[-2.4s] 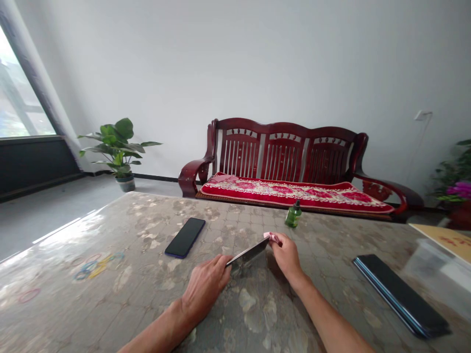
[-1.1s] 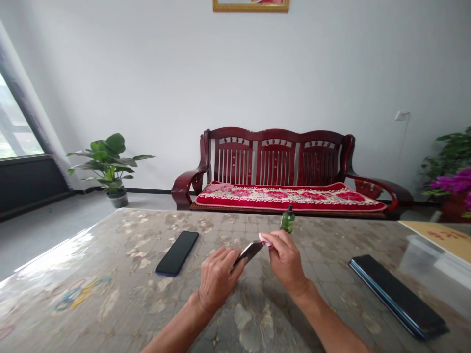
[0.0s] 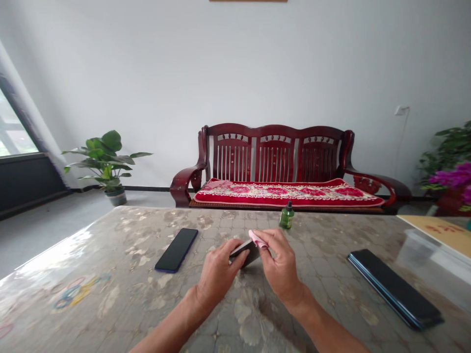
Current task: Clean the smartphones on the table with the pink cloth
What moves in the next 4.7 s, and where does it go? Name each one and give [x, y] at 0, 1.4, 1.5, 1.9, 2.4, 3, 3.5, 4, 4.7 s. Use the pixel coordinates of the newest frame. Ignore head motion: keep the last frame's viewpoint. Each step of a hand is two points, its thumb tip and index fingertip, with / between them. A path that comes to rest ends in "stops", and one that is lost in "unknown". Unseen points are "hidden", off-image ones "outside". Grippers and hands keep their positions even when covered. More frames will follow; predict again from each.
black smartphone: [245, 252] [229, 274] [227, 274] [231, 268] [238, 274] [247, 291] [251, 293] [253, 290] [253, 289]
small pink cloth: [257, 238] [250, 258] [244, 260] [256, 246] [259, 242] [256, 246] [255, 247] [265, 241] [260, 246]
left hand: [243, 252]/[244, 250] [215, 282]/[217, 282] [214, 282]/[216, 281] [214, 279]/[213, 281] [224, 286]/[226, 263] [236, 323]/[246, 292] [241, 328]/[247, 294] stops
right hand: [263, 242]/[253, 232] [257, 258]/[244, 253] [252, 261]/[239, 256] [258, 249]/[251, 246] [257, 243]/[255, 238] [256, 247]/[253, 242] [254, 250]/[252, 245] [264, 246]/[262, 242] [259, 246]/[258, 246]

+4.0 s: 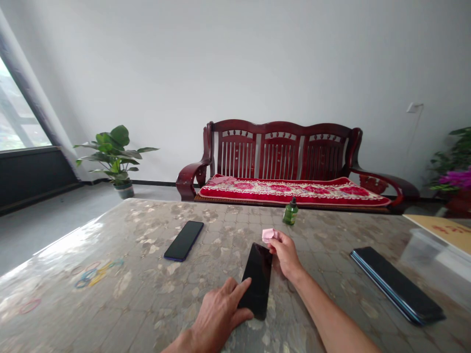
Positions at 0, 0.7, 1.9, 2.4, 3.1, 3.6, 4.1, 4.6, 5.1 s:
small pink cloth: [269, 235] [263, 239] [251, 265] [250, 255] [257, 269] [260, 267] [261, 259] [259, 261] [255, 271]
left hand: [246, 312]/[250, 282] [245, 311]/[251, 282] [246, 311]/[253, 304] stops
right hand: [268, 239]/[266, 236] [263, 240]/[262, 240] [260, 267]/[252, 272] [256, 259]/[250, 266] [263, 268]/[255, 272] [265, 269]/[258, 273] [266, 262]/[257, 263] [265, 263]/[256, 265] [262, 270]/[251, 270]

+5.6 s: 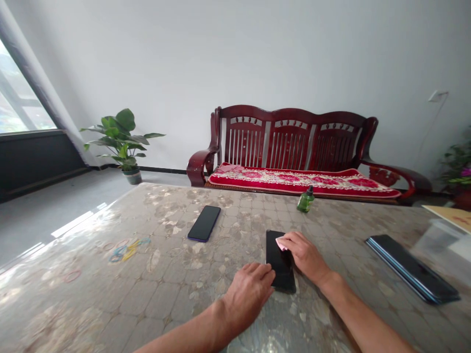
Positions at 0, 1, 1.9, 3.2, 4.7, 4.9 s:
black smartphone: [280, 260] [279, 259] [279, 260] [273, 252] stops
small pink cloth: [282, 243] [283, 246] [282, 255] [265, 229] [281, 260] [277, 241]
left hand: [272, 288]/[274, 282] [273, 288]/[275, 282] [273, 287]/[277, 280] [268, 272]/[270, 273] [267, 276]/[268, 278] [266, 276]/[267, 275]
right hand: [287, 246]/[276, 244] [290, 248]/[278, 248] [289, 253]/[281, 260] [273, 231]/[267, 238] [293, 258]/[280, 265] [289, 244]/[279, 250]

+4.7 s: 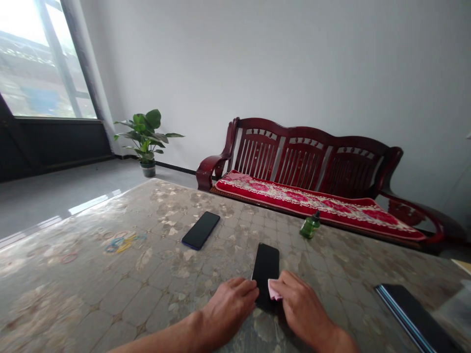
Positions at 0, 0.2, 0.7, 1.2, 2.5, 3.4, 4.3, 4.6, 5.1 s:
small pink cloth: [274, 289] [273, 266] [265, 257] [260, 255] [262, 292] [272, 270] [260, 258] stops
left hand: [254, 304]/[255, 306] [253, 304]/[256, 304] [256, 304]/[259, 304] [256, 306]/[257, 310] [253, 269]/[277, 265] [247, 314]/[256, 278] [249, 307]/[258, 285] stops
right hand: [287, 290]/[271, 294] [285, 272]/[273, 277] [273, 261]/[265, 266] [267, 259]/[260, 266] [272, 295]/[256, 291] [282, 275]/[268, 267] [266, 259]/[259, 264] stops

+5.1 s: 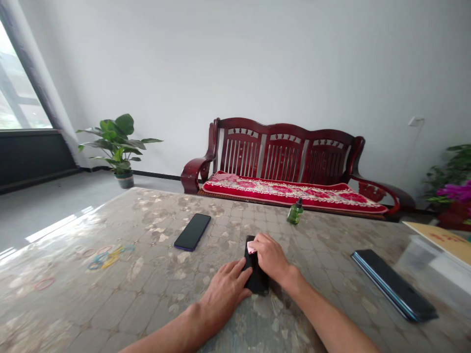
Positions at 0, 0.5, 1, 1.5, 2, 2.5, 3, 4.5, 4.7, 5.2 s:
small pink cloth: [252, 247] [250, 246] [248, 248] [249, 254] [250, 251] [251, 255] [250, 253] [258, 258] [255, 241] [254, 244]
right hand: [256, 247]/[250, 254] [254, 248]/[249, 252] [253, 248]/[248, 253] [256, 254]/[249, 259] [256, 250]/[249, 255] [258, 253]/[250, 258] [256, 254]/[250, 260] [264, 257]/[257, 262] [259, 244]/[253, 250] [258, 245]/[253, 251]

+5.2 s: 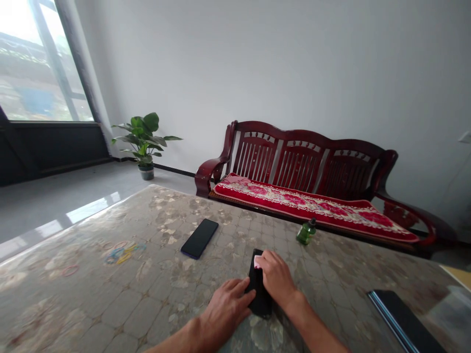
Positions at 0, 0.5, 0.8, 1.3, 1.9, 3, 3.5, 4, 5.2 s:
small pink cloth: [258, 262] [263, 272] [263, 266] [263, 267] [265, 272] [262, 266] [263, 272] [265, 278] [264, 273]
right hand: [263, 265]/[257, 269] [270, 273]/[260, 276] [270, 266]/[262, 272] [269, 269]/[261, 272] [271, 273]/[261, 276] [268, 267]/[260, 271] [270, 272]/[261, 275] [274, 278]/[264, 281] [269, 273]/[263, 278]

